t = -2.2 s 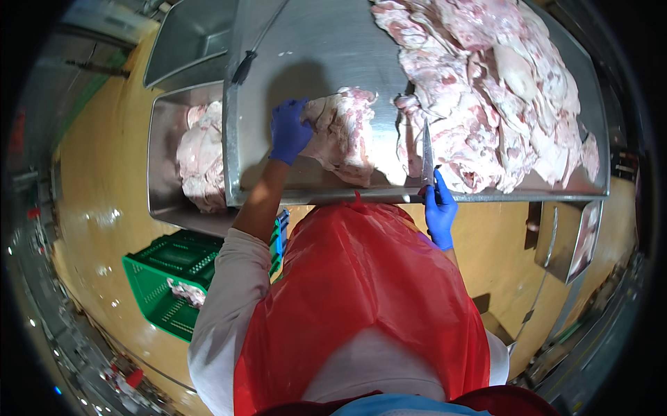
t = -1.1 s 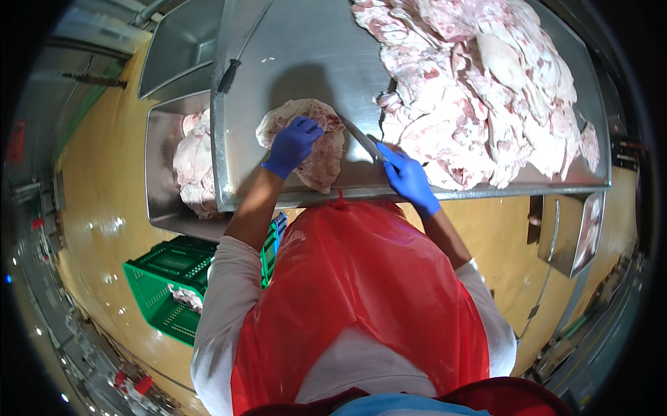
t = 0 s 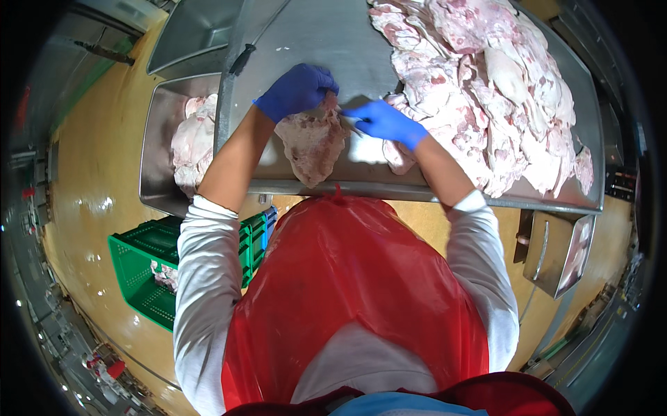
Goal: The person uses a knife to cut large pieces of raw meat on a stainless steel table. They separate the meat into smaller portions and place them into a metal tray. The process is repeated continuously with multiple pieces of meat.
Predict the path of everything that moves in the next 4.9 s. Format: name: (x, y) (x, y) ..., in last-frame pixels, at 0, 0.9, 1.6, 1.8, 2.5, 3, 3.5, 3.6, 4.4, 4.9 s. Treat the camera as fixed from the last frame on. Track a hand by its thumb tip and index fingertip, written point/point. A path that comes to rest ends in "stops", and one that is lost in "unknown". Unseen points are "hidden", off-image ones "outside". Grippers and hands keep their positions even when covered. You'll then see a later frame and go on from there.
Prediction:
black-handled knife: (349, 116) (368, 139) (330, 128) (335, 132) (329, 169) (365, 147) (369, 161) (376, 164) (389, 165) (354, 144)
triangular slab of raw meat: (313, 137) (311, 135) (314, 140) (315, 139) (311, 136) (311, 136) (314, 133) (289, 131) (196, 160) (196, 160)
round slab of raw meat: hidden hidden hidden hidden hidden (319, 21) (319, 21) (319, 21) (291, 40) (300, 107)
left hand: (325, 95)/(333, 93) (294, 139)/(287, 127) (313, 126)/(313, 119) (317, 132)/(319, 124) (235, 130)/(232, 120) (209, 183)/(197, 185) (297, 112)/(287, 101) (267, 115)/(259, 105) (312, 59)/(307, 48) (316, 133)/(314, 127)
right hand: (365, 129)/(347, 119) (380, 159)/(376, 142) (345, 140)/(333, 124) (348, 144)/(333, 131) (344, 170)/(325, 163) (384, 166)/(375, 149) (381, 177)/(376, 157) (386, 183)/(385, 162) (393, 183)/(397, 163) (367, 166)/(364, 143)

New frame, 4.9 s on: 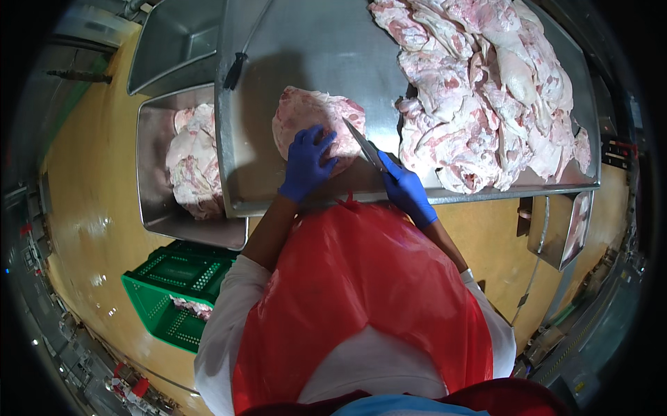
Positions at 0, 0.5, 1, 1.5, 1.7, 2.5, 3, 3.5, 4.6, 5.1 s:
black-handled knife: (370, 153) (377, 167) (369, 170) (380, 163) (375, 179) (383, 167) (358, 152) (357, 164) (397, 175) (399, 162)
round slab of raw meat: (318, 128) (327, 158) (329, 161) (321, 158) (321, 158) (335, 153) stops
small pink meat trimming: hidden hidden (335, 151) (138, 280) hidden hidden hidden hidden hidden hidden
left hand: (330, 147)/(328, 140) (341, 149)/(337, 148) (334, 137)/(336, 133) (147, 292)/(140, 296) (190, 240)/(176, 239) (344, 151)/(340, 141) (335, 150)/(336, 144) (322, 146)/(322, 138) (339, 112)/(339, 103) (342, 125)/(341, 105)
right hand: (385, 174)/(380, 152) (389, 184)/(383, 162) (382, 174)/(364, 160) (399, 188)/(391, 166) (389, 196)/(381, 173) (401, 187)/(389, 166) (366, 164)/(351, 145) (370, 172)/(353, 157) (412, 193)/(406, 175) (399, 171)/(397, 151)

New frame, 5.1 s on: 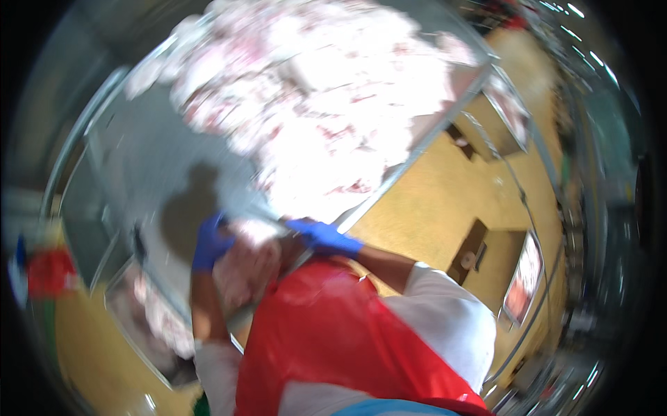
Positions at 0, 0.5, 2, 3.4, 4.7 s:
black-handled knife: (292, 226) (288, 221) (271, 255) (256, 249) (238, 276)
round slab of raw meat: (248, 260) (230, 260) (215, 252) (216, 252) (217, 245)
left hand: (233, 233)/(222, 218) (261, 261)/(261, 241) (251, 276)/(244, 273) outside (206, 259)/(207, 255)
right hand: (297, 233)/(285, 218) (303, 231)/(287, 209) (289, 255)/(274, 249) (277, 245)/(258, 243) (259, 273)/(235, 276)

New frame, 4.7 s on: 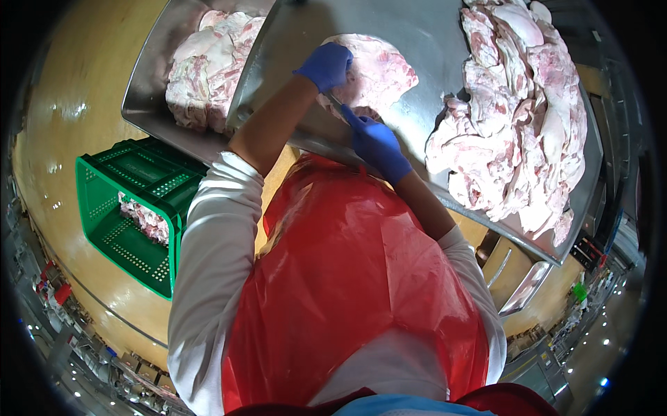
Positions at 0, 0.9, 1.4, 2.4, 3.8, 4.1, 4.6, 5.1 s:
black-handled knife: (343, 111) (358, 113) (341, 110) (376, 111) (419, 154) (413, 154) (400, 166) (410, 154)
small fatty meat trimming: hidden (326, 104) (326, 105) (122, 220) hidden hidden hidden hidden
left hand: (339, 68)/(345, 67) (324, 102)/(312, 100) (321, 103)/(316, 100) (132, 206)/(122, 214) (292, 15)/(284, 5) outside outside outside
right hand: (358, 133)/(343, 108) (371, 133)/(364, 109) (359, 126)/(343, 104) (393, 133)/(385, 113) (416, 169)/(424, 153) (411, 173)/(416, 158) (403, 184)/(404, 171) (411, 167)/(414, 152)

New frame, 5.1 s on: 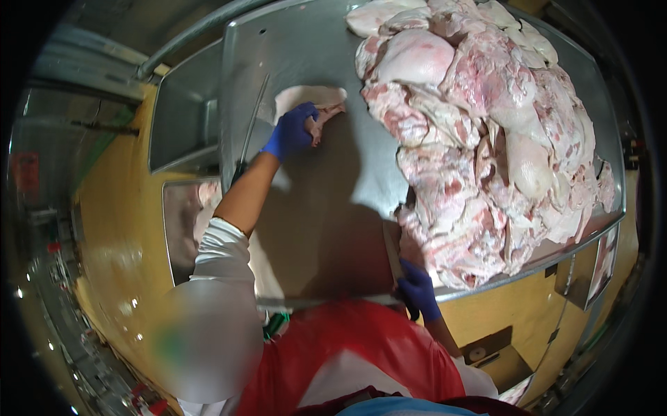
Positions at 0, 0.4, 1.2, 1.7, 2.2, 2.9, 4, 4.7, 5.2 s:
black-handled knife: (396, 268) (403, 253) (381, 256) (362, 260) (367, 265) (345, 252) (344, 265) (370, 262) (357, 270)
small slab of raw meat: (311, 107) (321, 235) (296, 255) (298, 250) (297, 265) (295, 255) (290, 262) (292, 266) (301, 262)
left hand: (312, 124)/(313, 112) (296, 239)/(289, 224) (286, 255)/(281, 248) (292, 253)/(291, 251) (270, 260)/(270, 254) (248, 318)/(246, 315) (293, 277)/(287, 271) (203, 380)/(198, 385) (290, 247)/(279, 238)
right hand: (401, 281)/(401, 262) (408, 271)/(407, 250) (393, 273)/(387, 258) (373, 268)/(358, 252) (371, 260)/(349, 260) (359, 265)/(347, 248) (354, 270)/(337, 262) (384, 268)/(369, 256) (376, 282)/(364, 270)

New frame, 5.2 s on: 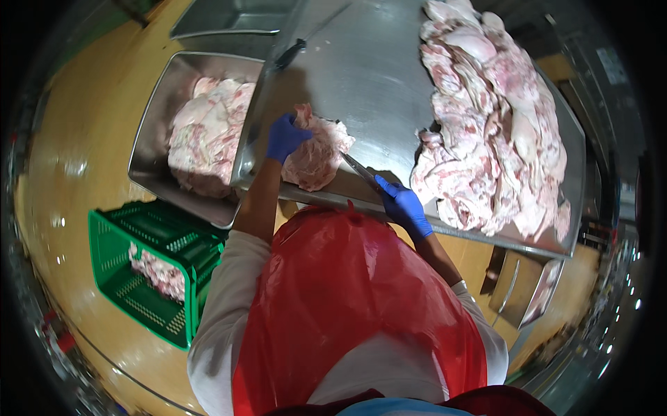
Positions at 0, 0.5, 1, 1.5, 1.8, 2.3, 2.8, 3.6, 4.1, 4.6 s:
black-handled knife: (369, 177) (389, 197) (405, 193) (388, 179) (373, 177) (364, 184) (392, 159) (400, 179) (400, 178) (382, 150)
black-handled honing steel: (307, 38) (307, 38) (307, 38) (307, 38) (307, 38) (307, 38) (307, 38) (307, 38) (304, 40) (331, 110)
small slab of raw meat: (315, 151) (294, 143) (347, 121) (347, 119) (347, 117) (346, 118) (346, 118) (312, 127) (199, 148) (199, 148)
small scrap of meat fat: hidden hidden hidden hidden (336, 144) (316, 138) (133, 252) hidden hidden hidden
left hand: (310, 133)/(298, 123) (279, 133)/(284, 112) (361, 128)/(371, 118) (329, 149)/(328, 141) (331, 148)/(327, 144) (320, 137)/(317, 133) (143, 234)/(119, 243) (298, 112)/(291, 107) (295, 58)/(289, 51) (330, 140)/(326, 140)
right hand: (383, 194)/(376, 178) (391, 214)/(397, 196) (404, 212)/(412, 197) (394, 197)/(394, 178) (379, 188)/(377, 172) (371, 184)/(363, 170) (403, 172)/(402, 156) (405, 196)/(406, 178) (399, 199)/(403, 192) (379, 173)/(391, 156)

